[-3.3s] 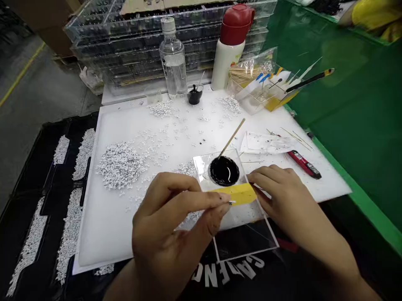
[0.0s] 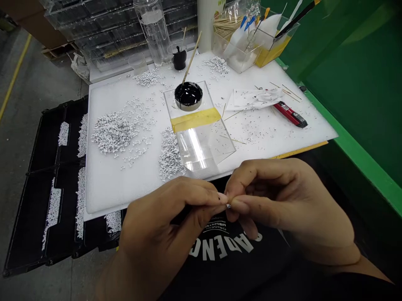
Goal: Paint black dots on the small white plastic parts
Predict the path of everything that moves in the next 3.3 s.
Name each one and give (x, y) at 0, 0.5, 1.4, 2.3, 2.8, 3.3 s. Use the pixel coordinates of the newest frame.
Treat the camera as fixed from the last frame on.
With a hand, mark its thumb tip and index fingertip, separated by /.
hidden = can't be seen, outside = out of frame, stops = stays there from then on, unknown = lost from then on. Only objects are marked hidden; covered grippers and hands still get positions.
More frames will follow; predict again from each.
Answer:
small white plastic part: (228, 205) (225, 198) (215, 194) (222, 189) (154, 159) (146, 85)
left hand: (213, 198)/(223, 204) (214, 193)/(221, 199) (208, 197)/(209, 192) (215, 195)/(217, 187) (153, 159)/(147, 153) (146, 81)/(141, 80)
right hand: (226, 224)/(232, 204) (227, 228)/(232, 200) (217, 199)/(216, 194) (224, 192)/(221, 188) unknown

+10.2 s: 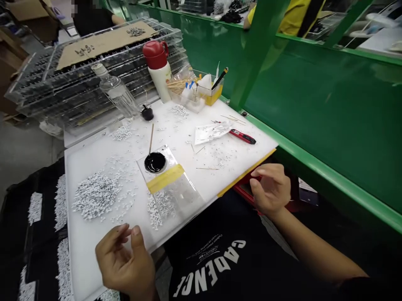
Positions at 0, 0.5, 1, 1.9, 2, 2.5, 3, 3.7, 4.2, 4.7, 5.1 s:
thin wooden toothpick: (207, 169) (204, 169) (222, 137) (174, 102) (170, 102) (162, 81) (160, 88) (175, 81) (170, 101) (178, 92) (193, 72)
paint-stained white tissue: (212, 133) (212, 133) (212, 133) (165, 111) (159, 111) (147, 109) (160, 114) (151, 123) (144, 131) (153, 115) (202, 111)
left hand: (138, 221)/(121, 226) (126, 218)/(103, 226) (138, 137)/(141, 139) (164, 72)/(158, 91) (161, 78)/(146, 90) (135, 79)/(129, 87) (153, 97)/(141, 93) (143, 114)/(143, 114) (135, 134)/(134, 130) (143, 108)/(139, 108) (198, 108)/(196, 108)
right hand: (251, 182)/(254, 170) (204, 166)/(207, 169) (222, 137)/(220, 134) (167, 96)/(172, 105) (162, 99)/(168, 109) (143, 67)/(152, 79) (147, 87)/(153, 82) (164, 74)/(176, 75) (158, 93)/(169, 90) (165, 82)/(175, 81) (182, 63)/(191, 64)

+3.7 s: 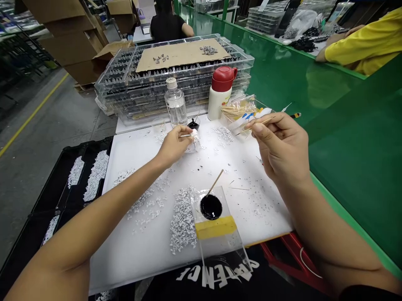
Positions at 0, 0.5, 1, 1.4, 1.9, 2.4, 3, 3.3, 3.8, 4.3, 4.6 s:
thin wooden toothpick: (250, 126) (238, 143) (251, 139) (276, 124) (271, 129) (245, 140) (244, 140) (245, 140) stops
paint-stained white tissue: (195, 140) (187, 146) (202, 136) (249, 144) (248, 153) stops
loose bunch of small white plastic parts: (154, 180) (154, 180) (154, 180) (154, 180) (154, 180) (154, 180) (153, 176) (156, 172) (153, 168) (145, 171) (134, 173)
left hand: (194, 133)/(192, 131) (182, 151)/(181, 146) (200, 132)/(197, 133) (251, 145)/(249, 143) (181, 164)/(182, 159) (164, 220)/(166, 217) (164, 205)/(166, 194) (154, 188)/(158, 185) (176, 169)/(177, 157) (170, 171)/(170, 162) (158, 166)/(160, 158)
right hand: (250, 124)/(257, 124) (237, 142)/(244, 137) (250, 134)/(256, 131) (273, 119)/(281, 120) (264, 126)/(274, 124) (237, 138)/(244, 134) (234, 139)/(243, 132) (235, 138)/(243, 133) (237, 137)/(247, 132) (238, 139)/(246, 133) (239, 139)/(246, 134)

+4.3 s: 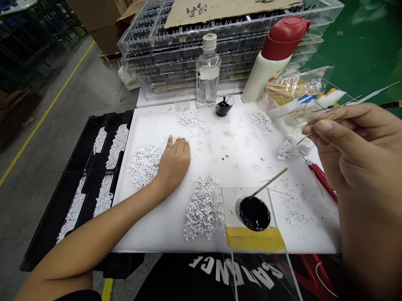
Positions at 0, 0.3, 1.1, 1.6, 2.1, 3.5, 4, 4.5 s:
small white plastic part: hidden hidden hidden (200, 135) (202, 144) (202, 135) (198, 142) (204, 145)
thin wooden toothpick: (314, 130) (315, 131) (319, 130) (312, 130) (305, 132) stops
loose bunch of small white plastic parts: (164, 150) (153, 151) (149, 153) stops
left hand: (189, 155)/(191, 145) (178, 147)/(181, 139) (195, 134)/(192, 134) (196, 134)/(197, 133) (198, 147)/(200, 143) (204, 130)/(199, 134) (196, 142)/(193, 145) (196, 145)/(205, 147)
right hand: (303, 126)/(321, 119) (306, 127)/(321, 121) (311, 126)/(329, 115) (303, 126)/(319, 119) (298, 128)/(314, 119) (299, 125)/(311, 120) unknown

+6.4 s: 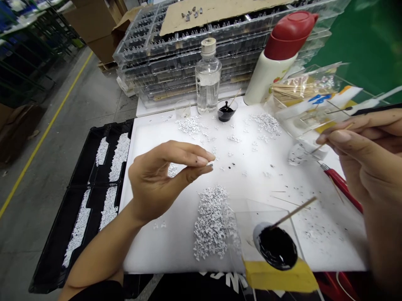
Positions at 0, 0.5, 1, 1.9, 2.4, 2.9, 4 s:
small white plastic part: (212, 163) (252, 234) (251, 231) (253, 237) stops
thin wooden toothpick: hidden hidden hidden (330, 289) (323, 285) (324, 281) (308, 284)
left hand: (210, 168)/(209, 165) (251, 242)/(244, 248) (249, 241)/(237, 246) (247, 243)/(245, 252) (247, 243)/(245, 252) (246, 241)/(242, 249) (249, 242)/(246, 249)

